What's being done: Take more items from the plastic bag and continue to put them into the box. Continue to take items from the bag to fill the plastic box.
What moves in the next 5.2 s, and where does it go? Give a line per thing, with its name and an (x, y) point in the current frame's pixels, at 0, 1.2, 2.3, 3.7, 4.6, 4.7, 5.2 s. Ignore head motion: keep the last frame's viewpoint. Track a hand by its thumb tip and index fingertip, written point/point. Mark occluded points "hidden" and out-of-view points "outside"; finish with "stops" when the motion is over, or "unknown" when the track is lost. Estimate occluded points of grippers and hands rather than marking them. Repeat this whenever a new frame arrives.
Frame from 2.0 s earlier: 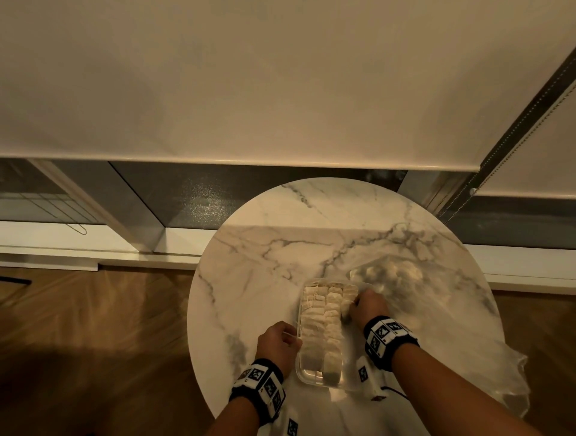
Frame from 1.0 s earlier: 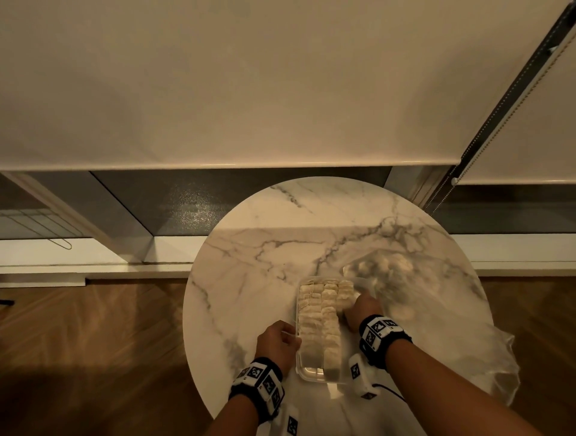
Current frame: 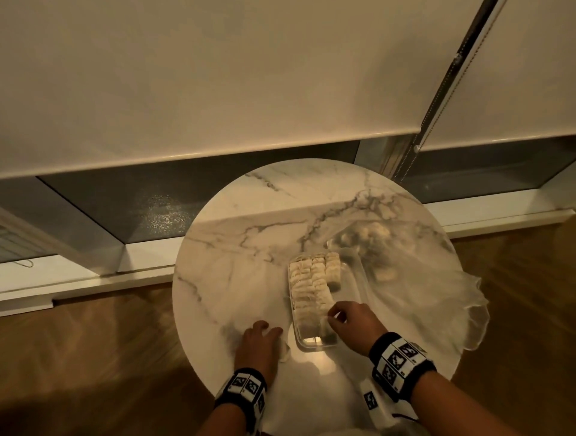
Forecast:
white tea bag: (284, 351) (307, 294) (335, 279) (335, 281) (334, 286) stops
left hand: (274, 342)/(282, 326) (310, 305)/(307, 299) (293, 320)/(294, 311) (294, 318)/(292, 310) (290, 316)/(293, 311) (288, 314)/(290, 311) (294, 307)/(283, 296)
right hand: (330, 317)/(328, 317) (315, 290)/(314, 295) (343, 288)/(340, 289) (335, 278)/(342, 270) (347, 274)/(340, 265) (352, 281)/(345, 271) (393, 288)/(387, 279)

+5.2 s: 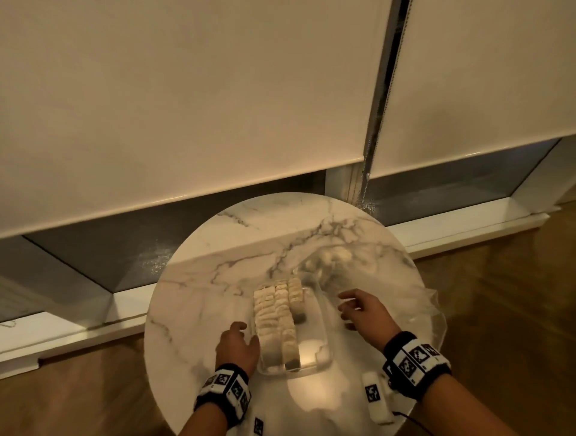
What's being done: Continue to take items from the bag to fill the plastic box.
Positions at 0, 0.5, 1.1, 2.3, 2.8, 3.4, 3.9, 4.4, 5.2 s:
clear plastic bag: (378, 289) (375, 307) (372, 304) (351, 266) (344, 264) (357, 265) (364, 273) (359, 301) (371, 301)
bunch of white tea bags: (329, 261) (329, 261) (329, 261) hidden hidden (331, 284) (367, 298) (381, 297) (270, 308)
left hand: (256, 337)/(247, 328) (416, 343)/(413, 334) (400, 314)/(387, 325) (353, 300)/(344, 272) (344, 291)/(332, 269) (359, 290)/(348, 262) (361, 300)/(346, 264) (375, 336)/(363, 310) (248, 330)/(279, 324)
right hand: (344, 308)/(338, 300) (440, 321)/(423, 323) (408, 331)/(401, 331) unknown

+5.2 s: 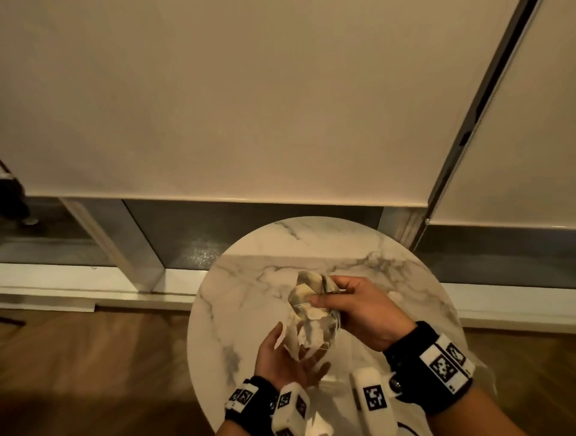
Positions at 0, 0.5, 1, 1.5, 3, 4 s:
bunch of white tea bags: (312, 311) (256, 334) (240, 335) (245, 330) (256, 335) (253, 332)
white tea bag: hidden hidden (247, 320) (275, 300) (328, 317) (328, 318)
left hand: (289, 323)/(315, 328) (243, 320)/(262, 320) (243, 317)/(252, 324) (248, 320)/(261, 321) (257, 325)/(274, 322) (253, 322)/(267, 320)
right hand: (312, 304)/(305, 289) (253, 328)/(250, 312) (244, 327)/(239, 308) (267, 297)/(259, 297) (327, 315)/(332, 316) (332, 319)/(331, 325)

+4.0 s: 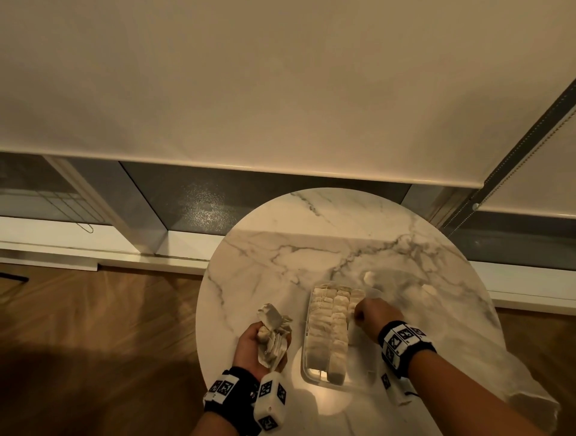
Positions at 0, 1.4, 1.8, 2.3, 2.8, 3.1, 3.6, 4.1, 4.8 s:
bunch of white tea bags: (273, 336) (283, 337) (290, 330) (286, 323) (273, 326) (266, 329) (250, 329) (240, 329) (258, 326)
white tea bag: hidden hidden hidden (298, 341) (308, 334) (339, 333) (358, 336) (359, 342) (357, 334)
left hand: (272, 324)/(290, 323) (283, 324)/(293, 326) (295, 319)/(300, 322) (282, 308)/(283, 311) (268, 315)/(285, 312) (264, 320)/(284, 313) (253, 324)/(269, 308) (238, 325)/(256, 309) (260, 321)/(270, 305)
right hand: (360, 317)/(358, 322) (355, 338)/(349, 335) (322, 317)/(326, 337) (297, 350)/(308, 355) (318, 331)/(312, 330) (350, 319)/(334, 323) (371, 338)/(362, 326) (368, 341)/(363, 338) (366, 332)/(359, 332)

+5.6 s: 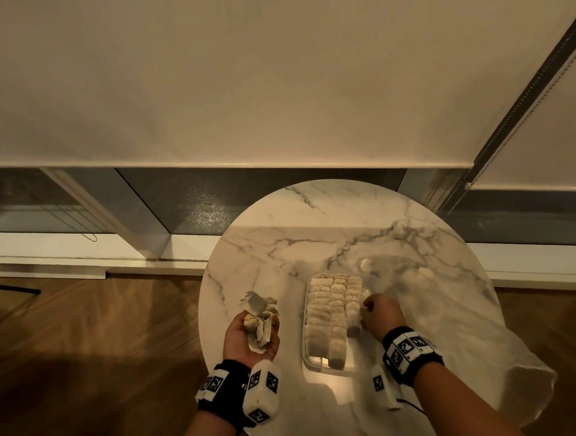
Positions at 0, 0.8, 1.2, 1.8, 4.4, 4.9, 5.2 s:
bunch of white tea bags: (258, 322) (281, 321) (299, 330) (284, 324) (276, 323) (282, 325) (286, 326)
white tea bag: hidden (281, 302) (299, 306) (291, 290) (355, 322) stops
left hand: (256, 310)/(273, 304) (281, 309)/(294, 313) (295, 312)/(291, 330) (288, 305)/(299, 308) (273, 307)/(290, 310) unknown
right hand: (364, 310)/(363, 310) (331, 293)/(331, 290) (296, 282)/(300, 294) (297, 274)/(298, 278) (366, 315)/(363, 301) (366, 325)/(365, 308) (354, 311)/(350, 300)

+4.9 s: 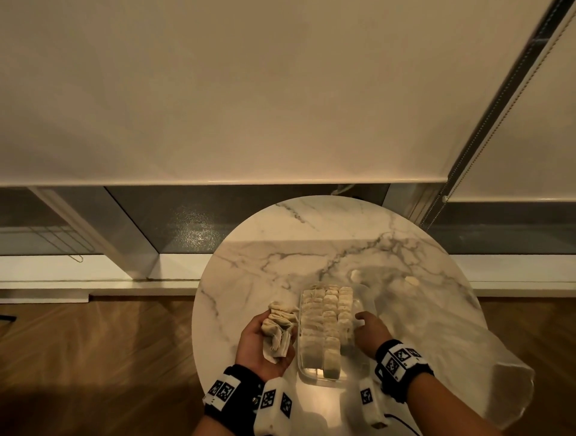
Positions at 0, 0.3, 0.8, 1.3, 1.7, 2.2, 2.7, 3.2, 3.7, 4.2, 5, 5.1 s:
bunch of white tea bags: (278, 333) (282, 333) (288, 336) (270, 337) (270, 335) (270, 332) (270, 330) (275, 331) (278, 334) (279, 338) (313, 336) (322, 338)
white tea bag: hidden hidden (304, 313) (300, 302) (318, 298) (358, 362) (351, 350) (347, 346) (348, 347) (346, 347) hidden hidden
right hand: (358, 333)/(357, 318) (347, 319)/(343, 309) (310, 325)/(297, 309) (302, 302)/(302, 303) (324, 299)/(319, 294) (360, 360)/(357, 354) (353, 340)/(346, 340) (349, 332)/(344, 332) (355, 339)/(356, 335) (352, 343)/(353, 341) (330, 321)/(334, 317) (334, 323)/(338, 315)

